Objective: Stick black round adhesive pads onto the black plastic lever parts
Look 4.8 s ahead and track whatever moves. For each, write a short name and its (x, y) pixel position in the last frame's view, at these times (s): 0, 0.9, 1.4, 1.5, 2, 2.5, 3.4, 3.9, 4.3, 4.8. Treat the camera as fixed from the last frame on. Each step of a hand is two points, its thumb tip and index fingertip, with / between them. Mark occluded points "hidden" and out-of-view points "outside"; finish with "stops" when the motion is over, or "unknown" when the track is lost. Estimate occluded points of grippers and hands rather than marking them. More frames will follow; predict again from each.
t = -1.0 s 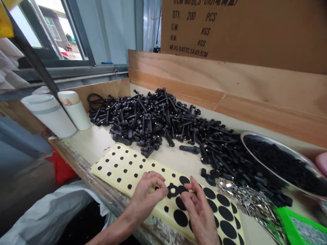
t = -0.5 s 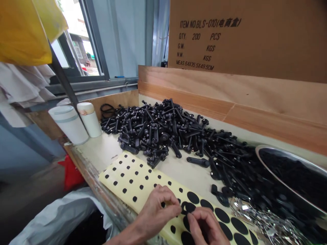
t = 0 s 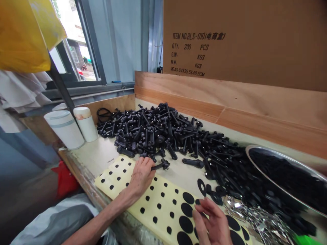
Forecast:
black plastic lever: (159, 165) (185, 198) (181, 191) (182, 190) (181, 189) stops
black round adhesive pad: hidden hidden (201, 195) (198, 202) (187, 203) stops
left hand: (153, 169)/(155, 171) (174, 186)/(172, 187) (182, 189)/(185, 187) (181, 187)/(186, 188) (182, 186)/(185, 187) (181, 187)/(184, 188) (181, 187)/(184, 189) stops

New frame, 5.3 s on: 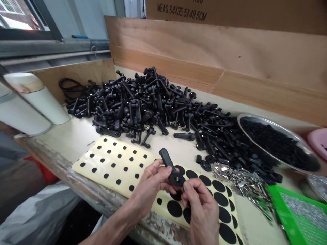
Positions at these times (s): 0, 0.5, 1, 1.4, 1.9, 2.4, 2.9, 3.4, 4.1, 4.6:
black plastic lever: (170, 167) (169, 167) (170, 168) (167, 166) (168, 167) (168, 167) (168, 167) (167, 167) (167, 175) hidden
black round adhesive pad: (177, 179) (177, 180) (177, 181) (186, 179) (177, 178) (176, 179) (176, 179) (175, 179) (170, 191) hidden
left hand: (172, 166)/(176, 167) (172, 166)/(176, 166) (174, 167)/(177, 167) (170, 165)/(174, 164) (172, 167)/(175, 166) (171, 167)/(175, 166) (172, 167)/(176, 166) (175, 173)/(173, 166) (173, 177)/(173, 176) unknown
right hand: (187, 181)/(186, 191) (186, 180)/(184, 191) (187, 184)/(186, 195) (194, 181)/(193, 193) (186, 180)/(184, 191) (186, 179)/(184, 189) (185, 179)/(183, 189) (183, 181)/(181, 188) (183, 183)/(177, 183) (181, 187)/(179, 181)

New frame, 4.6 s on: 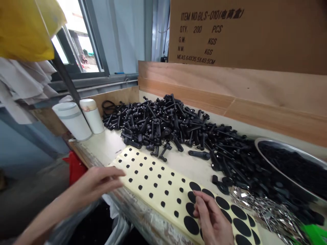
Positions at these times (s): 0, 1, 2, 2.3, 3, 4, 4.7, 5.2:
black plastic lever: (165, 152) (165, 152) (165, 152) (165, 152) (177, 160) (189, 172) stops
black round adhesive pad: (195, 186) (193, 185) (197, 190) (199, 180) (231, 182) (195, 183) (198, 183) (194, 183)
right hand: (199, 198)/(196, 194) (201, 188)/(198, 189) (206, 193)/(203, 195) (217, 185)/(215, 175) (240, 192)/(239, 194) (205, 185)/(204, 197) (209, 185)/(209, 198) (203, 183)/(204, 197)

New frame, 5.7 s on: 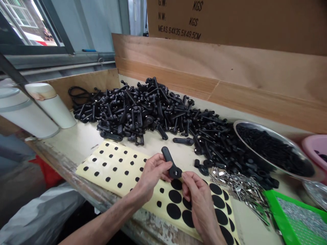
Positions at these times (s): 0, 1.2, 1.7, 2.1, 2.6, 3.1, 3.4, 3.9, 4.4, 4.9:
black plastic lever: (170, 162) (170, 162) (170, 161) (170, 162) (172, 170) hidden hidden hidden hidden hidden
black round adhesive pad: (175, 172) (176, 173) (177, 173) (177, 173) (178, 183) hidden hidden hidden hidden hidden
left hand: (175, 161)/(172, 163) (173, 162)/(172, 163) (177, 170)/(177, 162) (178, 172)/(176, 165) (181, 185)/(180, 167) (73, 212)/(88, 198) (171, 201)/(176, 192) (175, 201)/(176, 187) (173, 185)/(172, 189) (180, 180)/(178, 188)
right hand: (183, 172)/(184, 183) (183, 173)/(183, 182) (183, 174)/(181, 178) (188, 176)/(183, 175) (183, 178)/(177, 184) (182, 184)/(180, 189) (184, 187)/(182, 186) (184, 188)/(181, 188) (184, 188)/(185, 192) (189, 184)/(188, 188)

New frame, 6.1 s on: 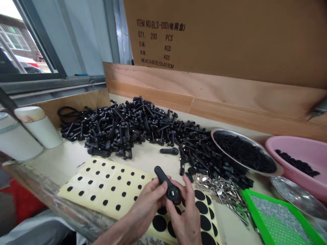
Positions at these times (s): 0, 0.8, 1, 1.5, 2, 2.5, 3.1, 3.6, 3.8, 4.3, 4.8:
black plastic lever: (167, 184) (158, 176) (158, 176) (158, 177) (159, 175) (159, 175) (158, 174) (158, 173) (159, 175) (160, 175) (157, 172)
left hand: (164, 177)/(169, 177) (160, 172)/(163, 179) (160, 173)/(163, 181) (160, 172)/(162, 181) (164, 182)/(165, 175) (165, 181)/(165, 176) (163, 176)/(165, 176) (163, 176)/(164, 175) (165, 181)/(166, 178) (164, 178)/(167, 177) (162, 177)/(163, 174)
right hand: (169, 194)/(182, 175) (170, 189)/(168, 198) (169, 190)/(168, 198) (169, 189)/(168, 199) (172, 190)/(167, 192) (175, 193)/(172, 185) (173, 197)/(168, 184) (174, 196)/(170, 184) (175, 196)/(170, 184) (174, 197)/(171, 180) (172, 199)/(169, 179)

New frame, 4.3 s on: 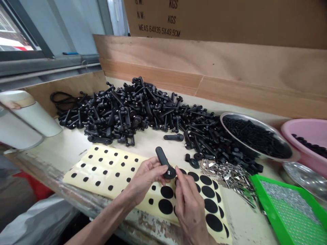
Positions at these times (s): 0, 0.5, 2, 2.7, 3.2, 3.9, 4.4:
black plastic lever: (130, 138) (130, 138) (130, 138) (130, 138) (130, 138) (130, 138) (155, 151)
right hand: (181, 184)/(177, 167) (178, 186)/(174, 166) (170, 195)/(171, 194) (170, 199)/(169, 201) (182, 191)/(180, 181) unknown

